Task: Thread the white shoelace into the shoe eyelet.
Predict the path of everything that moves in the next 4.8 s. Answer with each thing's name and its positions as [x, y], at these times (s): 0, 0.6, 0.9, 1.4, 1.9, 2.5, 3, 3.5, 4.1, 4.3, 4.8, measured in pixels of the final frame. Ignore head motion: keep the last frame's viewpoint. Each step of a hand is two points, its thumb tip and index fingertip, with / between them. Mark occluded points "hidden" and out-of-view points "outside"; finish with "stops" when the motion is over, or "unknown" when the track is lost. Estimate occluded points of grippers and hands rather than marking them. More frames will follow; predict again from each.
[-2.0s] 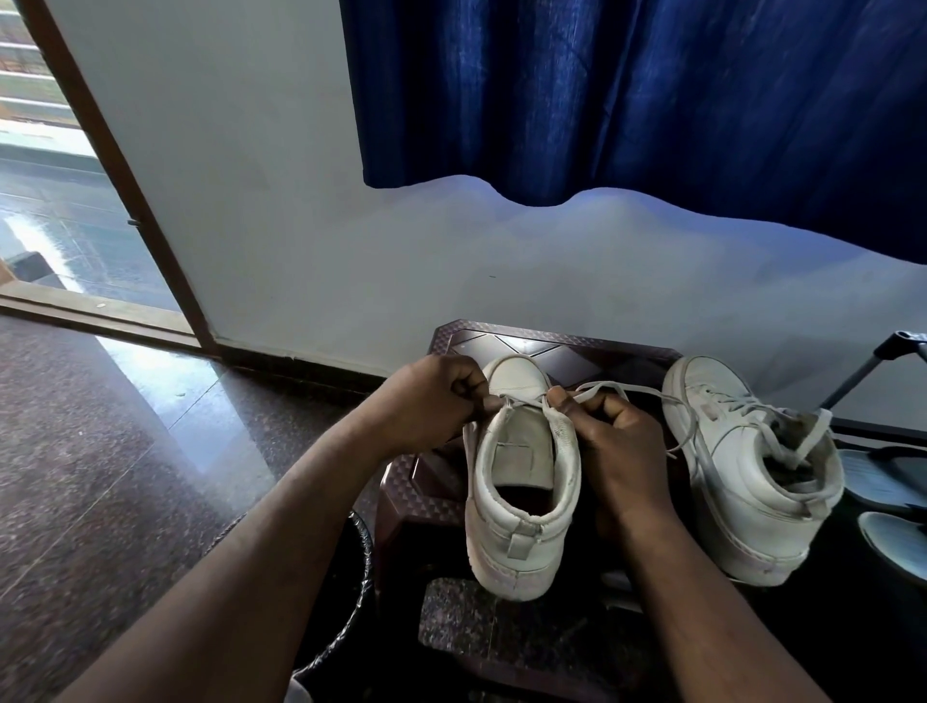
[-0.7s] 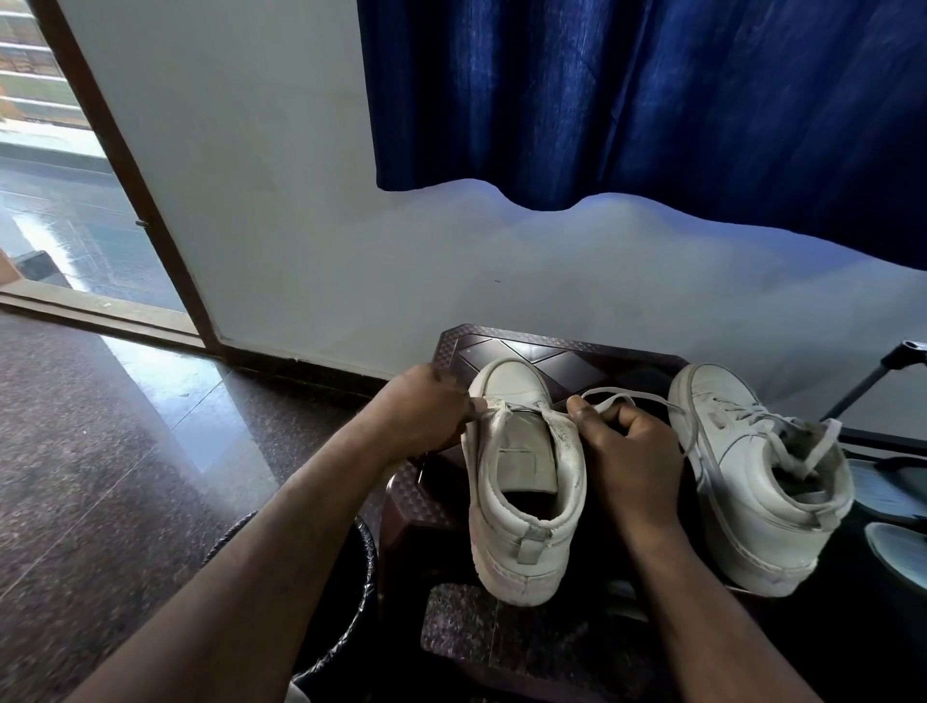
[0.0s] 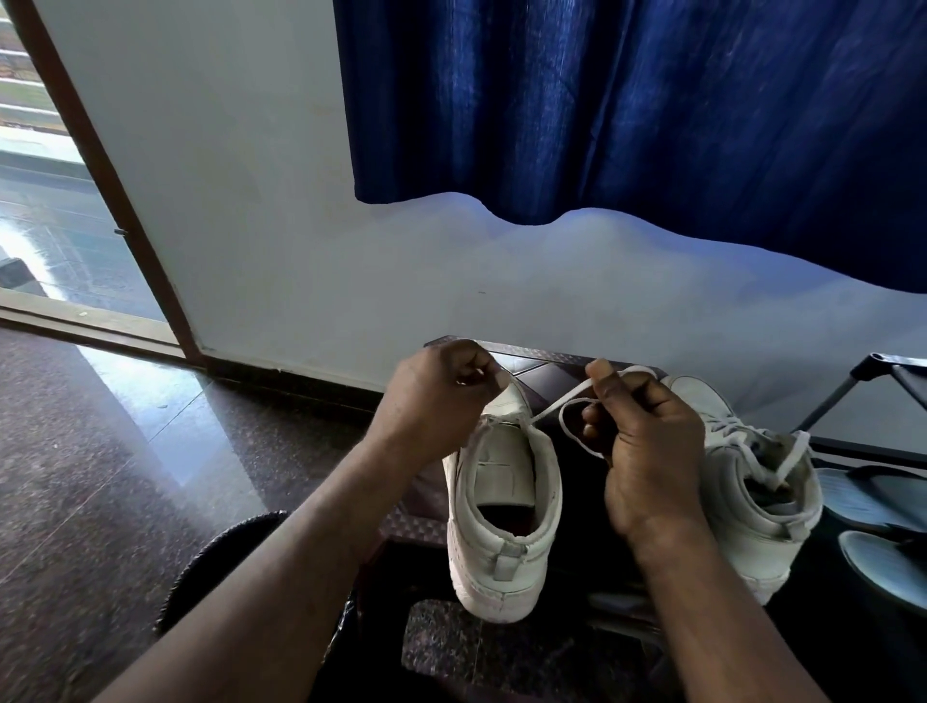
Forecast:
white shoelace: [562, 400] [573, 381] [581, 378] [542, 411] [570, 406] [568, 369] [549, 363] [576, 407] [488, 419] stops
left hand: [506, 375]/[498, 386] [534, 398]/[528, 406] [565, 389]/[564, 396] [534, 397]/[541, 410] [515, 369]/[516, 355] [536, 374]/[530, 364] [497, 358]/[490, 363] [537, 374]/[534, 369] [474, 421]/[454, 440] [479, 425]/[457, 435] [489, 417]/[469, 434]
right hand: [593, 366]/[606, 397] [636, 354]/[638, 381] [627, 357]/[627, 388] [560, 384]/[549, 428] [649, 348]/[627, 385] [632, 355]/[609, 395] [646, 352]/[627, 393] [805, 338]/[762, 356] [503, 410]/[501, 412] [505, 410]/[511, 402] [499, 422]/[500, 432]

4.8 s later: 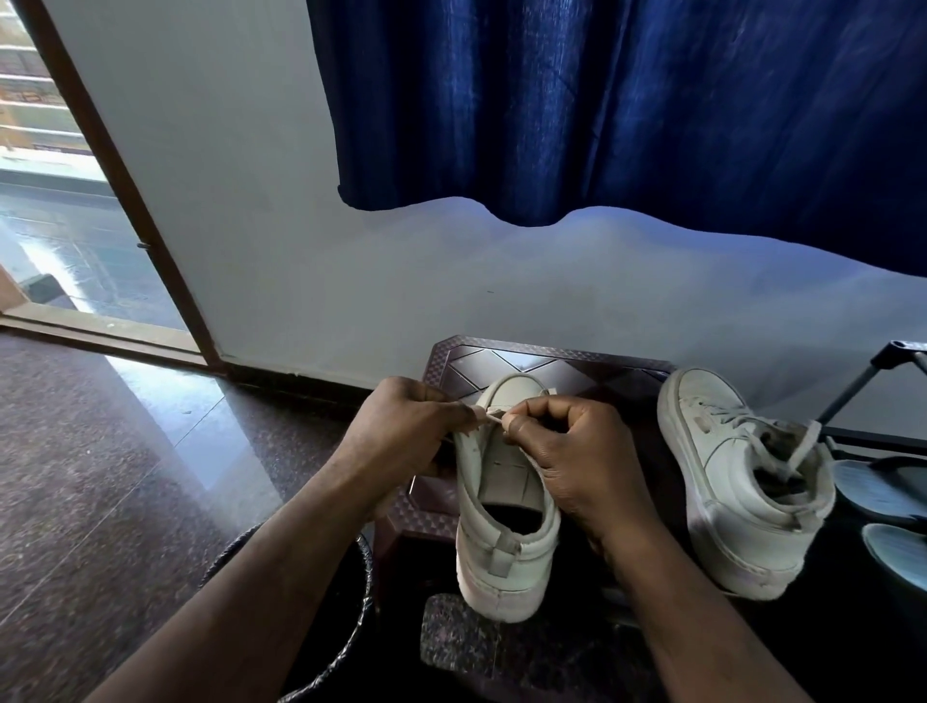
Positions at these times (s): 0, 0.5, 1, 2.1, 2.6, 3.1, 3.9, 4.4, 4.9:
white shoelace: [495, 415] [491, 418] [489, 415] [498, 421] [506, 424] [511, 425] [541, 404] [534, 402] [535, 410]
left hand: [495, 414]/[477, 432] [492, 414]/[474, 432] [481, 422]/[485, 437] [429, 431]/[432, 434] [449, 429]/[466, 437] [473, 431]/[485, 428] [460, 430]/[481, 431] [457, 428]/[464, 440] [438, 431]/[438, 441]
right hand: [506, 419]/[507, 429] [496, 420]/[510, 439] [500, 420]/[502, 430] [530, 418]/[530, 425] [530, 420]/[518, 436] [526, 423]/[523, 440] [619, 365]/[612, 366] [603, 364]/[591, 368] [610, 359]/[597, 394]

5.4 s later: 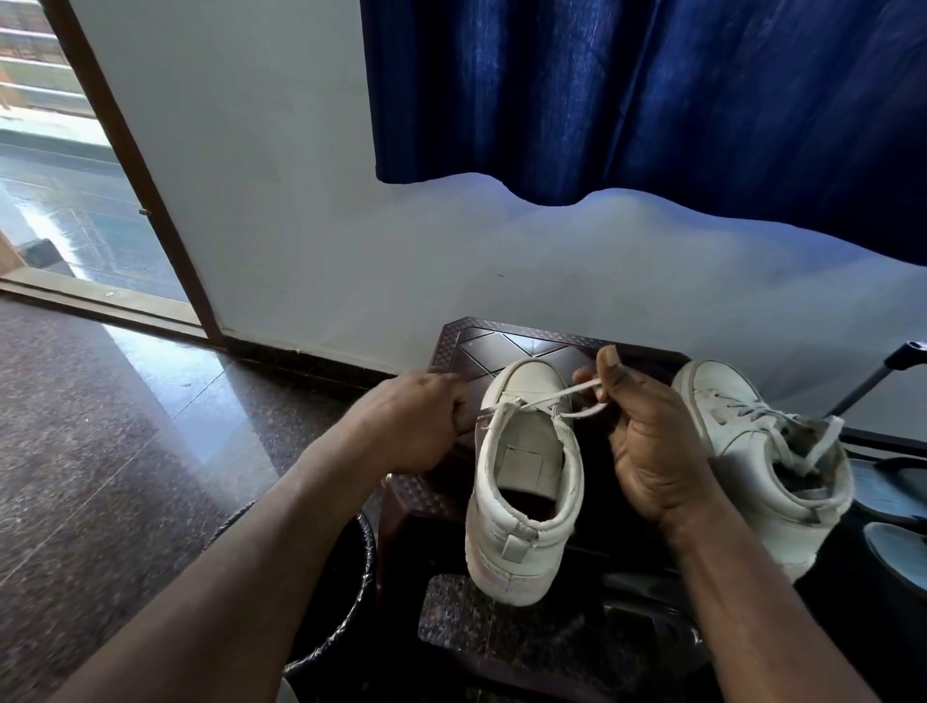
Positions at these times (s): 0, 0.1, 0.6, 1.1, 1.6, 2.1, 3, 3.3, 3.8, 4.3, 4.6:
white shoelace: [543, 401] [533, 405] [525, 405] [526, 406] [520, 407] [523, 406] [539, 385] [547, 377] [543, 387] stops
left hand: [453, 415]/[454, 423] [436, 417]/[433, 426] [458, 422]/[451, 427] [479, 408]/[480, 416] [454, 421]/[457, 430] [471, 406]/[488, 397] [536, 370]/[559, 361] [540, 375]/[559, 355] [526, 395]/[524, 404] [542, 385]/[538, 394] [552, 388]/[549, 392]
right hand: [605, 344]/[578, 385] [591, 359]/[561, 390] [561, 370]/[552, 411] [558, 374]/[549, 407] [554, 378]/[547, 405] [558, 372]/[554, 404] [531, 395]/[527, 399] [533, 399]/[532, 398] [554, 384]/[544, 377] [610, 357]/[611, 354] [544, 391]/[552, 381]

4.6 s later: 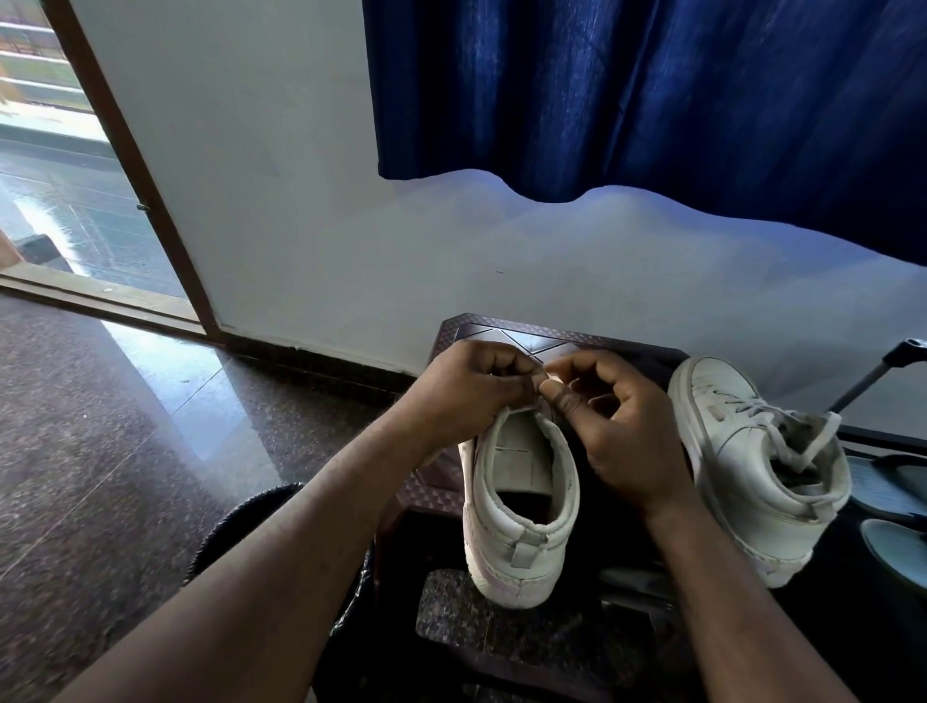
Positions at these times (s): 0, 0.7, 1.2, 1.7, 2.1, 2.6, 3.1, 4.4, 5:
white shoelace: [545, 380] [571, 367] [541, 385] [531, 375] [550, 368] [517, 367] [560, 374] [521, 390] [561, 404]
left hand: [551, 383]/[548, 388] [534, 381]/[529, 393] [548, 383]/[540, 396] [447, 404]/[460, 401] [545, 364]/[548, 364] [429, 372]/[434, 374] [564, 368]/[561, 363] [521, 372]/[510, 385] [545, 394]/[533, 398]
right hand: [542, 386]/[551, 376] [651, 356]/[677, 335] [552, 372]/[546, 405] [666, 337]/[653, 354] [571, 362]/[558, 380] [620, 349]/[617, 357] [567, 364]/[557, 382] [514, 433]/[532, 411] [578, 407]/[566, 410]

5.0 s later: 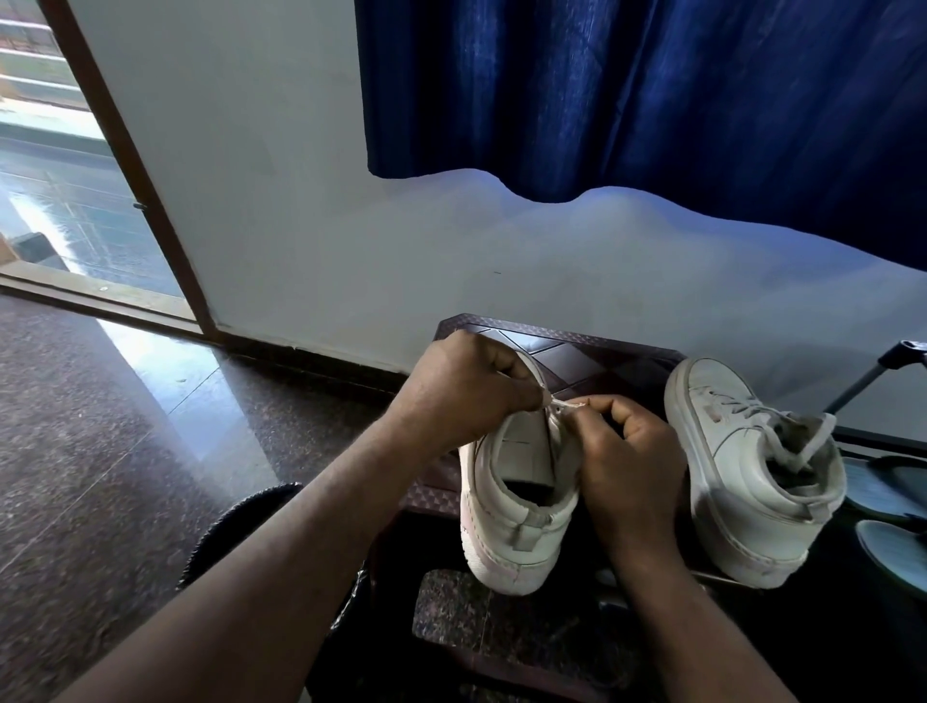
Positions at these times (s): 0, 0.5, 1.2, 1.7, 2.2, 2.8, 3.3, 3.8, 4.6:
white shoelace: [559, 404] [554, 403] [576, 394] [556, 393] [584, 395] [594, 392] [588, 390] [548, 398] [556, 399]
left hand: [543, 394]/[530, 399] [533, 406]/[511, 412] [532, 394]/[515, 409] [532, 395]/[513, 412] [532, 397]/[513, 412] [535, 393]/[514, 409] [538, 390]/[512, 413] [512, 389]/[513, 381] [506, 394]/[503, 372]
right hand: [575, 407]/[563, 410] [569, 404]/[560, 408] [624, 378]/[610, 385] [565, 387]/[577, 412] [635, 370]/[639, 398] [549, 383]/[552, 421] [555, 381]/[566, 417] [568, 380]/[567, 394] [585, 375]/[583, 404]

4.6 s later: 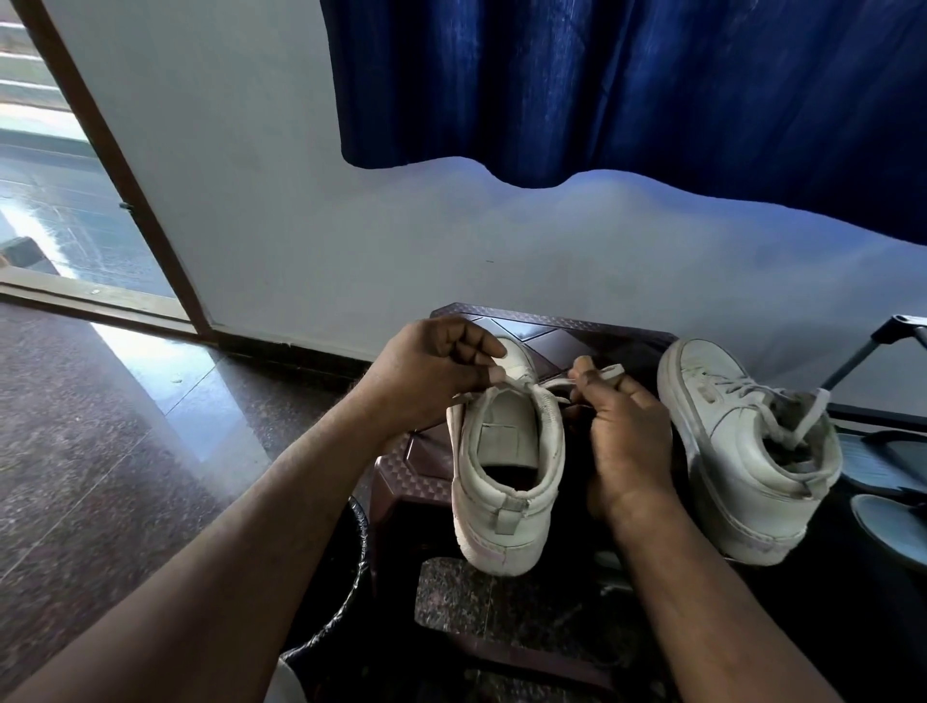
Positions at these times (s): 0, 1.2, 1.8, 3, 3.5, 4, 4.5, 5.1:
white shoelace: [547, 384] [555, 382] [575, 353] [590, 329] [587, 339] [590, 347] [589, 348] [496, 380]
left hand: [497, 381]/[494, 359] [476, 386]/[461, 398] [560, 362]/[563, 376] [541, 340]/[534, 353] [526, 334]/[515, 333] [564, 343]/[556, 330] [563, 353]/[542, 333] [480, 402]/[469, 405]
right hand: [576, 359]/[575, 388] [602, 343]/[590, 368] [595, 321]/[588, 363] [671, 305]/[653, 329] [665, 307]/[661, 349] [639, 315]/[626, 357] [644, 316]/[622, 340] [504, 370]/[530, 373]

